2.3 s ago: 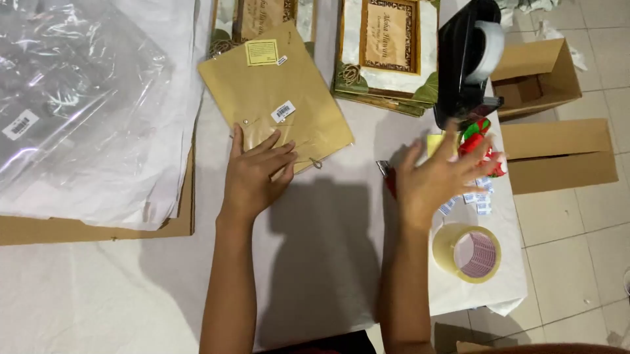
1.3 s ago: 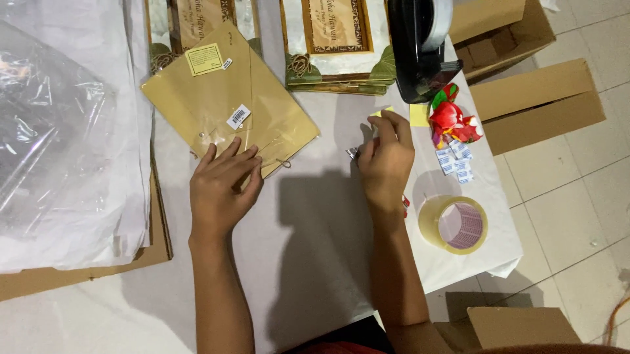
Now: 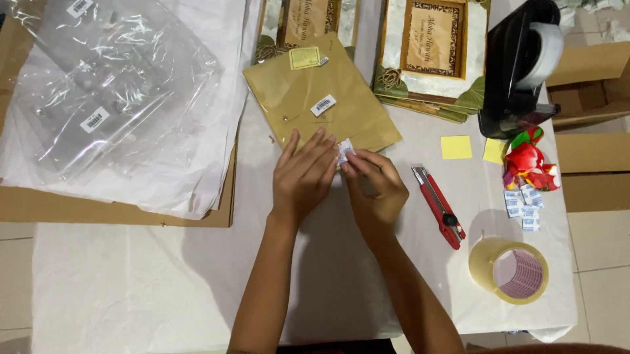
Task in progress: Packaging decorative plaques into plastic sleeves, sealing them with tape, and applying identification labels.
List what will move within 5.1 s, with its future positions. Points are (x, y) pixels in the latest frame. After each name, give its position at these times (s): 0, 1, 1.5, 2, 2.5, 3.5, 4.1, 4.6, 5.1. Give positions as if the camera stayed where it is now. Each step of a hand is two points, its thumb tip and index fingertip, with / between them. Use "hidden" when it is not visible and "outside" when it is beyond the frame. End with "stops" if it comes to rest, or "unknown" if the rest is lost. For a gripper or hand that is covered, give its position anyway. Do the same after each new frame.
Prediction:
decorative plaque in plastic sleeve: (321, 103) (333, 125) (364, 175) (346, 166) (359, 155) (354, 157) (342, 160) (346, 162) (344, 168)
small silica gel packet: (345, 150) (343, 160) (294, 154) hidden hidden hidden hidden hidden hidden
left hand: (339, 155)/(340, 147) (264, 174)/(276, 137) (248, 166)/(259, 138) (269, 186)/(294, 149) (304, 168)/(308, 154) (324, 159)/(321, 150) (322, 161)/(321, 151) (324, 164)/(325, 154) (326, 171)/(322, 163)
right hand: (346, 163)/(350, 152) (375, 167)/(344, 152) (420, 218)/(362, 191) (361, 175)/(350, 168) (367, 166)/(408, 110) (385, 148)/(400, 137) (398, 153)/(394, 147) (374, 156)/(377, 145) (361, 167)/(375, 155)

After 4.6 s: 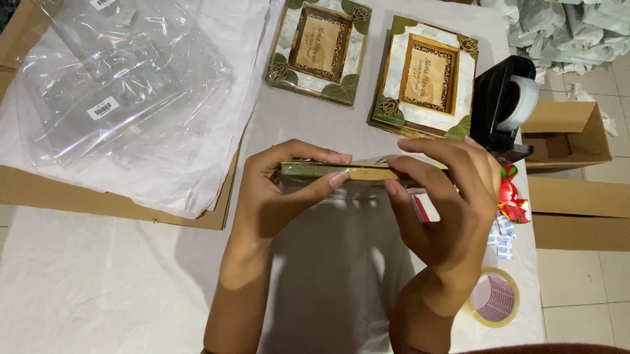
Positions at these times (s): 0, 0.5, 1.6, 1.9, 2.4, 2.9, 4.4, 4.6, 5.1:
decorative plaque in plastic sleeve: (362, 174) (360, 179) (367, 198) (367, 193) (374, 190) (382, 187) stops
left hand: (343, 174)/(343, 165) (344, 180)/(339, 173) (345, 207)/(362, 184) (347, 200)/(357, 198) (348, 192)/(354, 190) (355, 193)/(353, 188) (353, 187)/(345, 189) stops
right hand: (388, 171)/(391, 162) (376, 180)/(389, 170) (388, 191)/(385, 193) (391, 185)/(382, 193) (412, 194)/(397, 201) (423, 189)/(426, 192) (520, 157)/(519, 164) (512, 159)/(511, 165) (513, 161)/(514, 167)

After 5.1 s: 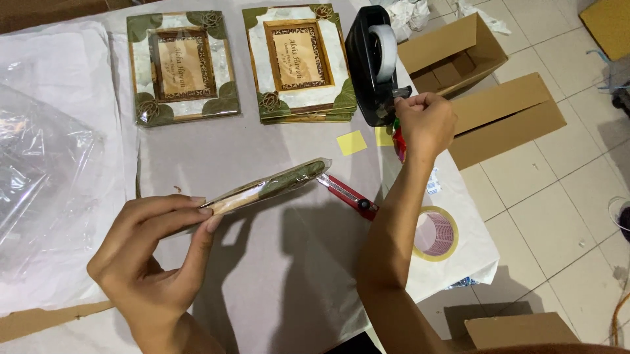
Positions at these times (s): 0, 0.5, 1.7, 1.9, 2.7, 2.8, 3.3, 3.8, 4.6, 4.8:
decorative plaque in plastic sleeve: (241, 197) (235, 199) (202, 194) (201, 195) (204, 199) (209, 198) (211, 199) (220, 204) (170, 175) (176, 169)
piece of clear tape: (397, 93) (425, 98) (241, 180) (246, 179) hidden hidden hidden hidden hidden hidden
left hand: (214, 208)/(204, 216) (208, 215)/(201, 219) (216, 205)/(213, 209) (218, 204)/(217, 212) (221, 210)/(215, 213) (223, 210)/(217, 214) (229, 212)/(218, 210) (222, 217)/(213, 219) (123, 184)/(115, 171) (106, 169)/(105, 166)
right hand: (401, 103)/(403, 109) (440, 112)/(429, 109) (243, 170)/(264, 176) (248, 171)/(267, 179) (244, 182)/(241, 166) (247, 185)/(247, 161) (258, 186)/(263, 140) (267, 200)/(254, 180) (284, 154)/(288, 126) (253, 163)/(252, 125)

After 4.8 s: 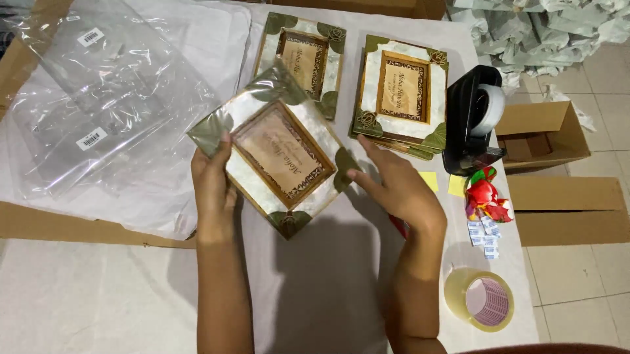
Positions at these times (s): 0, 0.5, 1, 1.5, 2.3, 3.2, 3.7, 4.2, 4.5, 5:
decorative plaque in plastic sleeve: (277, 150) (280, 139) (293, 96) (299, 89) (299, 72) stops
clear plastic sleeve with barcode: (92, 133) (92, 133) (92, 133) (92, 133) (92, 133) (92, 133) (92, 133) (92, 133) (83, 129) (110, 128)
left hand: (229, 131)/(223, 128) (221, 124)/(233, 125) (235, 133)/(255, 128) (236, 141)/(242, 127) (243, 145)/(257, 137) (259, 147)/(272, 182) (197, 137)/(221, 166) (166, 142)/(186, 148) (153, 156)/(148, 146) (176, 155)/(172, 151)
right hand: (352, 169)/(357, 136) (352, 145)/(348, 146) (347, 128)/(343, 133) (341, 135)/(338, 136) (318, 146)/(342, 113) (314, 157)/(307, 124) (276, 192)/(269, 218) (265, 200)/(252, 180) (302, 187)/(298, 198) (309, 177)/(297, 179)

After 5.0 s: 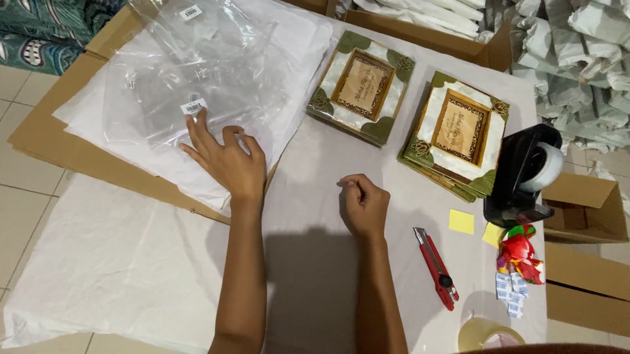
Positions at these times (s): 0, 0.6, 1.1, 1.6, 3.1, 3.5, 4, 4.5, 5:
clear plastic sleeve with barcode: (195, 98) (351, 125) (365, 144) (359, 133) (351, 146) (357, 137) (361, 144) (356, 117) (356, 119)
left hand: (240, 136)/(239, 132) (337, 164)/(354, 145) (355, 170)/(357, 184) (308, 135)/(291, 125) (325, 144)/(314, 137) (338, 148)/(326, 143) (301, 133)/(303, 133) (292, 129)/(292, 130) (301, 133)/(298, 128)
right hand: (353, 187)/(341, 187) (399, 174)/(407, 154) (397, 175)/(412, 156) (395, 179)/(395, 165) (394, 174)/(397, 163) (379, 177)/(381, 166) (406, 174)/(411, 159) (390, 179)/(391, 172) (413, 173)/(421, 160)

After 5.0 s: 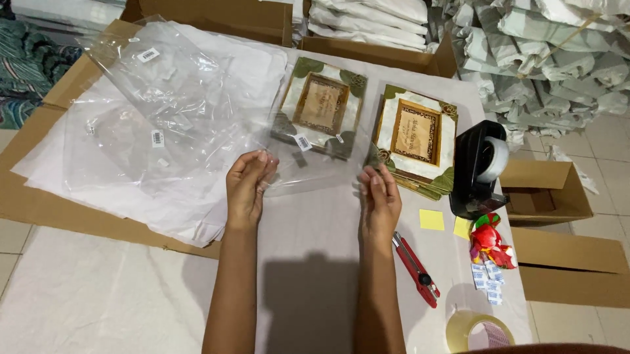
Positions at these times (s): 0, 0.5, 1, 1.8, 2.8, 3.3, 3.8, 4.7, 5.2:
clear plastic sleeve with barcode: (313, 136) (316, 131) (318, 125) (317, 126) (322, 126) (341, 126) (327, 135) (322, 139) (326, 128)
left hand: (264, 156)/(262, 151) (307, 163)/(297, 172) (316, 168)/(288, 156) (306, 169)/(295, 151) (291, 160)/(294, 150) (316, 176)/(305, 151) (314, 169)/(300, 144) (287, 162)/(286, 147) (293, 164)/(293, 152)
right hand: (374, 179)/(380, 165) (326, 184)/(345, 164) (349, 178)/(352, 166) (355, 175)/(353, 167) (353, 181)/(362, 168) (367, 182)/(367, 166) (341, 181)/(349, 154) (353, 180)/(364, 173) (355, 178)/(362, 168)

